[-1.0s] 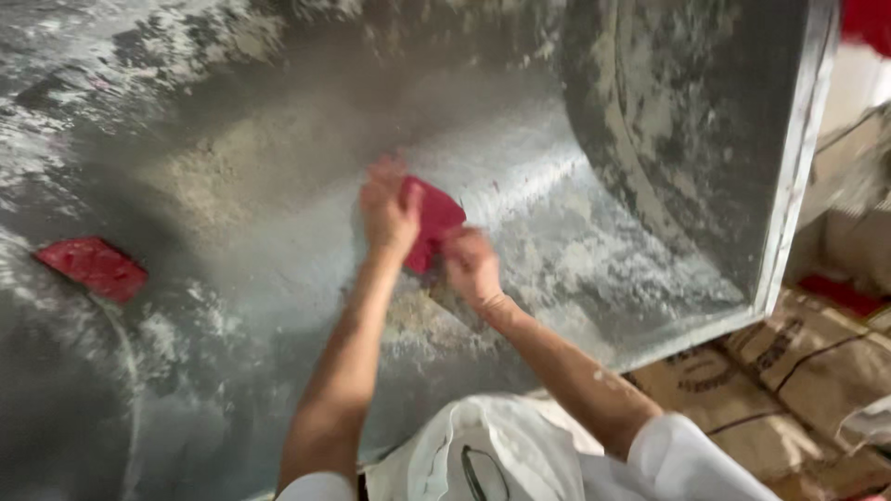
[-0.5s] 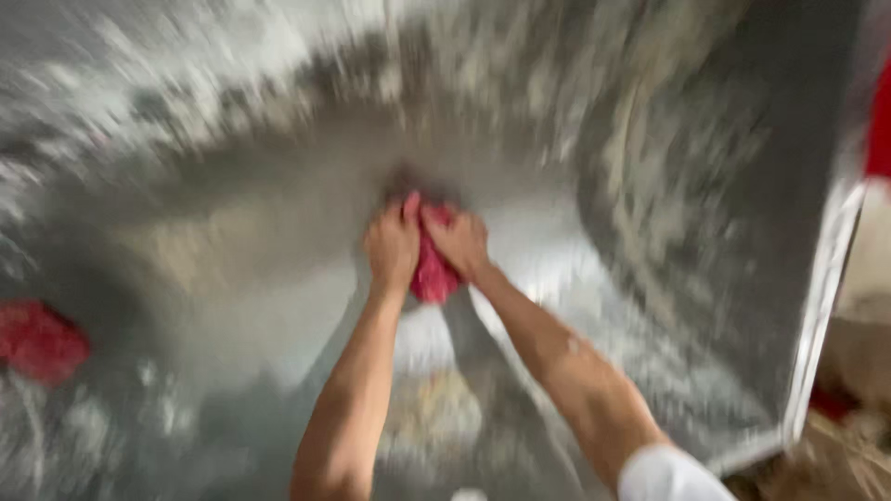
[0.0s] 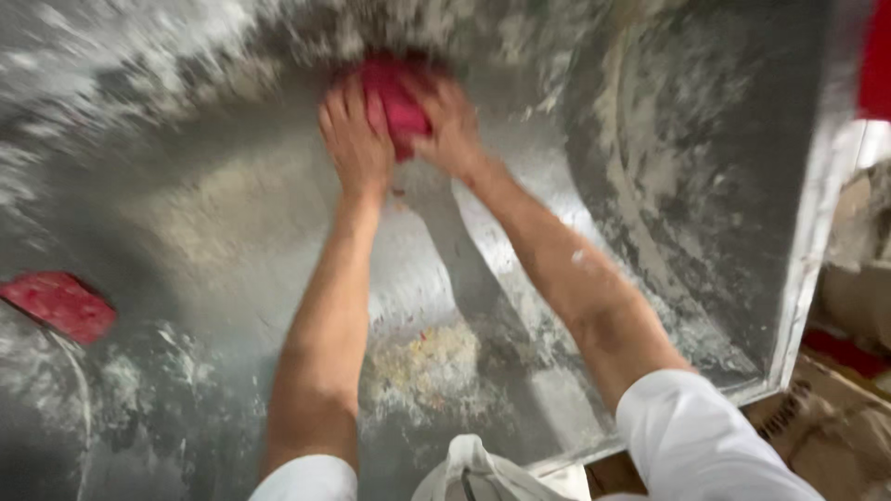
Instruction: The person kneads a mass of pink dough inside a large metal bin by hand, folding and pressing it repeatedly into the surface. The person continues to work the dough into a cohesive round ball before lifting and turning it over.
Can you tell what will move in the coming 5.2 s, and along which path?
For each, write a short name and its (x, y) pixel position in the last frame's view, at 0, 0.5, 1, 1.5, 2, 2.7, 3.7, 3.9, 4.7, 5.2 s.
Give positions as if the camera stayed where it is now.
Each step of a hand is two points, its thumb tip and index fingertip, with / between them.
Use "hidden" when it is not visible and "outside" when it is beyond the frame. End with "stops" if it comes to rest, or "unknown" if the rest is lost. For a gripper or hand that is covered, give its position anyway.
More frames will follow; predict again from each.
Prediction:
pink dough lump: (395, 103) (445, 272) (414, 207) (447, 291) (483, 209) (418, 225) (436, 241) (419, 271) (421, 234) (427, 254)
left hand: (376, 107)/(357, 81) (442, 300)/(428, 282) (433, 198)/(417, 164) (459, 347)/(432, 309) (480, 268)/(441, 218) (354, 197)/(338, 179) (460, 228)/(425, 188) (384, 236)/(374, 212) (389, 195)/(385, 203) (442, 282)/(413, 243)
right hand: (401, 141)/(407, 84) (487, 260)/(490, 250) (426, 161)/(442, 157) (485, 292)/(494, 275) (495, 155)/(497, 149) (366, 213)/(385, 192) (432, 183)/(454, 184) (405, 307)/(413, 270) (393, 191)/(404, 194) (437, 241)/(452, 218)

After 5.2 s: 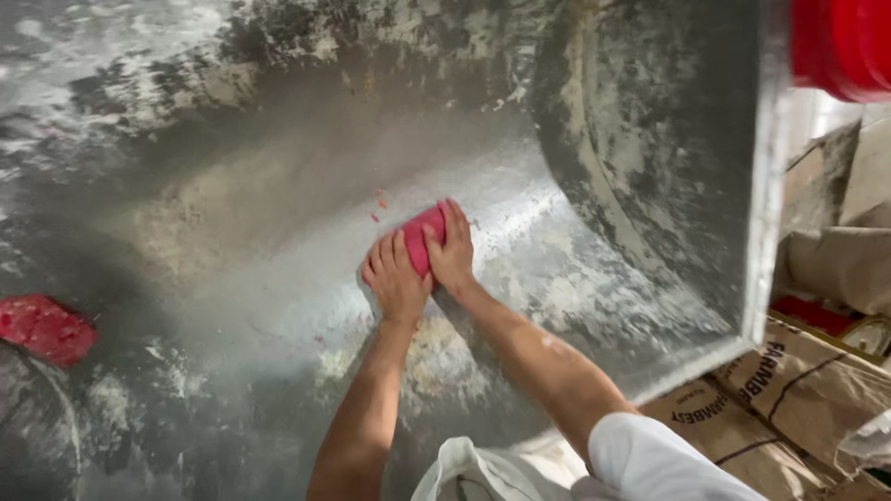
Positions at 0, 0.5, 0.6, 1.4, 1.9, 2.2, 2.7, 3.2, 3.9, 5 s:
pink dough lump: (416, 239) (405, 217) (407, 228) (394, 207) (429, 238) (431, 193) (424, 261) (427, 210) (418, 195) (405, 195)
left hand: (432, 268)/(402, 228) (403, 210)/(373, 178) (373, 208)/(364, 189) (373, 165)/(367, 170) (434, 240)/(422, 213) (423, 144)/(414, 146) (454, 258)/(443, 232) (441, 159)/(428, 141) (403, 174)/(397, 157) (411, 152)/(406, 156)
right hand: (427, 227)/(443, 204) (395, 188)/(412, 173) (399, 237)/(411, 202) (380, 171)/(390, 169) (436, 234)/(442, 213) (433, 138)/(442, 147) (470, 238)/(473, 225) (449, 142)/(457, 152) (412, 187)/(420, 160) (415, 145)/(428, 153)

